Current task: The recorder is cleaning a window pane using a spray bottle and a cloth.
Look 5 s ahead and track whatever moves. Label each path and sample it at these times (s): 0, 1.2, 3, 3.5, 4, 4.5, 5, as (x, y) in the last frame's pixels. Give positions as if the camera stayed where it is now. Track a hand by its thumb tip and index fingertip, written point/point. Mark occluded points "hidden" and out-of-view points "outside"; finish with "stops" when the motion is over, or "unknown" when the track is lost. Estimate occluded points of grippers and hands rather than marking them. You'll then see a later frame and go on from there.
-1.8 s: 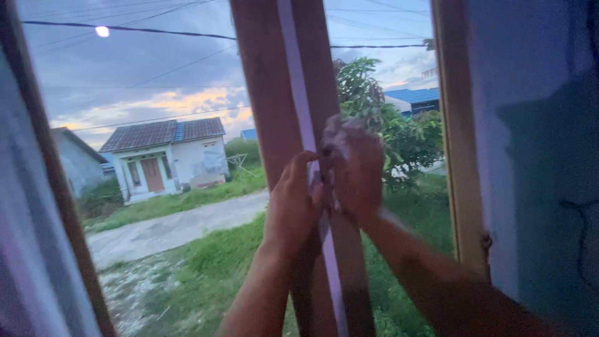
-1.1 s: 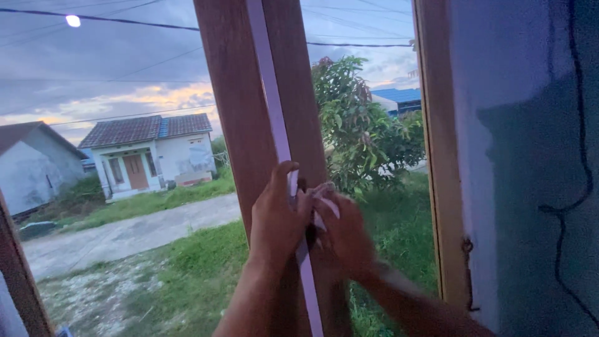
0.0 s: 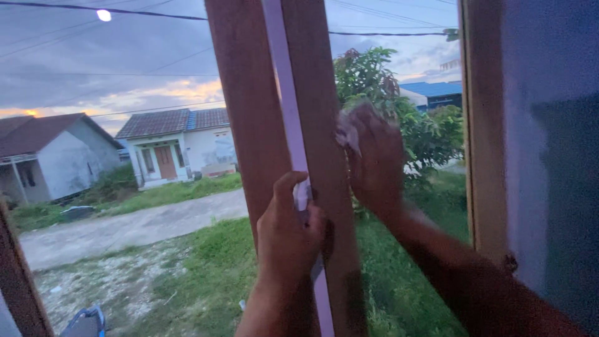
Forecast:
small clear spray bottle: (302, 204) (344, 70) (372, 235) (356, 204) (366, 221) (375, 215) (375, 209)
pale pink cloth: (356, 128) hidden hidden hidden (467, 250) (455, 60) (449, 157)
left hand: (311, 205)/(298, 175) (348, 73)/(346, 36) (382, 222)/(365, 212) (373, 214)/(340, 169) (379, 227)/(356, 172) (382, 222)/(372, 172) (384, 213)/(370, 163)

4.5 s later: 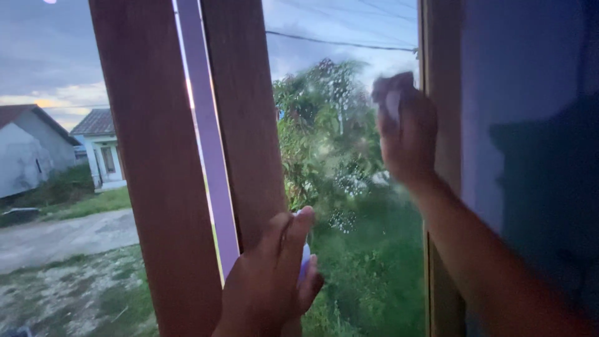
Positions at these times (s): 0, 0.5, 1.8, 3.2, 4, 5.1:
small clear spray bottle: (303, 256) (301, 253) (293, 236) (283, 218) (287, 221) (274, 217)
pale pink cloth: (393, 95) (389, 190) (342, 226) (354, 130) hidden (314, 227)
left hand: (311, 263)/(303, 208) (312, 255)/(298, 201) (303, 236)/(291, 181) (296, 228)/(285, 169) (294, 227)/(285, 170) (289, 219)/(269, 167)
right hand: (383, 99)/(378, 106) (386, 193)/(378, 191) (343, 241)/(339, 211) (341, 141)/(344, 131) (317, 103)/(325, 110) (298, 252)/(300, 223)

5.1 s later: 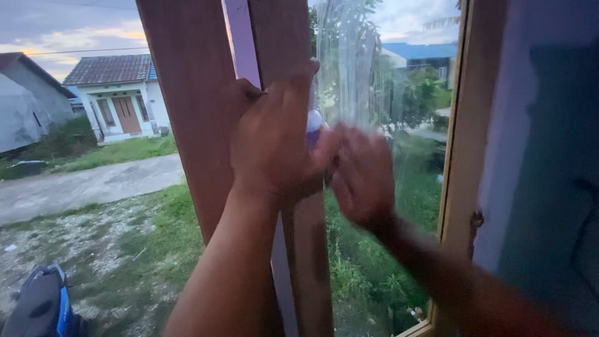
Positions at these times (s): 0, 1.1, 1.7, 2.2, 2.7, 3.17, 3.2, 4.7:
small clear spray bottle: (314, 125) (315, 132) (322, 129) (316, 134) (323, 130) (319, 131) (319, 132) (301, 137)
pale pink cloth: (348, 145) (351, 212) outside (350, 245) outside (363, 187) (363, 202) (342, 226)
left hand: (328, 129)/(310, 64) (325, 136)/(314, 74) (327, 134)/(315, 77) (326, 139)/(314, 78) (329, 131)/(318, 69) (330, 135)/(316, 81) (329, 135)/(315, 86) (316, 145)/(296, 82)
right hand: (331, 172)/(334, 141) (336, 223)/(340, 204) outside (340, 255)/(338, 237) outside (349, 198)/(354, 179) (347, 211)/(352, 200) (318, 252)/(321, 233)

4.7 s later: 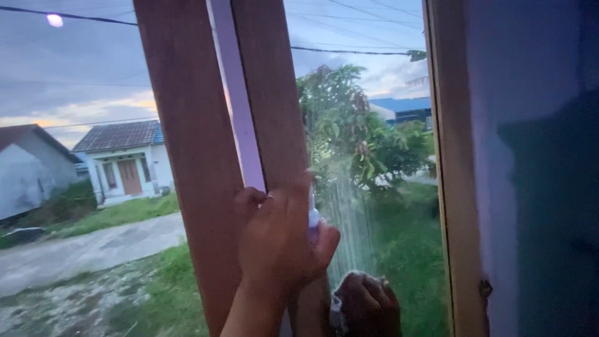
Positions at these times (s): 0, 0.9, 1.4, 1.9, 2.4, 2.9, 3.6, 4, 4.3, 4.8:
small clear spray bottle: (314, 220) (322, 199) (315, 136) (322, 104) (328, 161) (334, 237) (337, 236) (340, 239) (340, 245) (345, 241)
pale pink cloth: (354, 294) (343, 97) (363, 197) (353, 55) (373, 166) (373, 296) (344, 95) (369, 226) (373, 316) (359, 79)
left hand: (327, 226)/(307, 174) (335, 202)/(309, 175) (330, 130)/(301, 79) (337, 114)/(317, 63) (341, 162)/(319, 107) (344, 240)/(327, 186) (345, 238)/(334, 191) (351, 239)/(338, 187) (347, 247)/(336, 189) (352, 243)/(343, 191)
right hand: (331, 323)/(334, 302) (337, 118)/(334, 87) (359, 226)/(355, 191) (343, 96)/(345, 56) (364, 194)/(359, 160) (368, 321)/(360, 291) (339, 123)/(338, 89) (360, 252)/(360, 220) (364, 332)/(361, 301) (350, 117)/(359, 72)

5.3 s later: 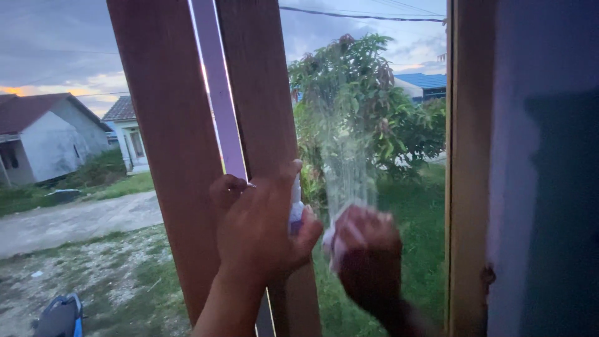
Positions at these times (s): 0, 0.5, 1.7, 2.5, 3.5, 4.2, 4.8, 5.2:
small clear spray bottle: (296, 211) (302, 209) (385, 182) (333, 195) (335, 207) (334, 206) (337, 208) (334, 212)
pale pink cloth: (348, 230) (347, 101) (382, 258) (394, 156) (394, 234) (411, 145) (414, 120) (418, 133)
left hand: (306, 214)/(294, 163) (310, 210)/(296, 157) (391, 183)/(391, 149) (344, 204)/(337, 150) (341, 214)/(338, 161) (342, 213)/(337, 159) (342, 216)/(341, 162) (340, 219)/(338, 164)
right hand: (334, 242)/(340, 229) (335, 127)/(345, 92) (375, 268)/(378, 251) (384, 170)/(387, 144) (384, 246)/(391, 224) (398, 154)/(400, 134) (397, 125)/(411, 97) (403, 141)/(411, 117)

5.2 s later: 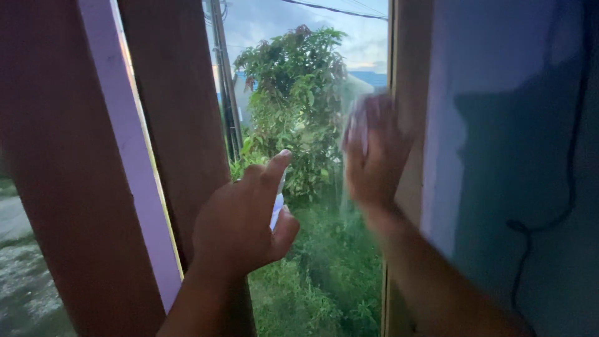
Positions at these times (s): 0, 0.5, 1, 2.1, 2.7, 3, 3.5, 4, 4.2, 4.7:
small clear spray bottle: (277, 206) (278, 210) (281, 206) (247, 181) (231, 200) (234, 199) (230, 228) (226, 220) (227, 224) (227, 216)
pale pink cloth: (368, 120) (375, 208) (339, 54) (310, 128) (385, 145) (313, 167) (366, 167) (274, 212) (307, 207) (306, 207)
left hand: (284, 213)/(282, 151) (286, 219)/(284, 155) (287, 212)/(287, 154) (256, 187)/(234, 124) (245, 217)/(235, 141) (248, 212)/(239, 139) (243, 240)/(237, 168) (241, 230)/(231, 163) (240, 234)/(233, 163) (242, 225)/(232, 158)
right hand: (353, 128)/(361, 103) (363, 218)/(375, 190) (323, 74)/(326, 39) (295, 141)/(290, 119) (362, 159)/(374, 125) (296, 182)/(297, 161) (348, 190)/(353, 159) (266, 238)/(267, 201) (298, 227)/(297, 207) (295, 227)/(305, 196)

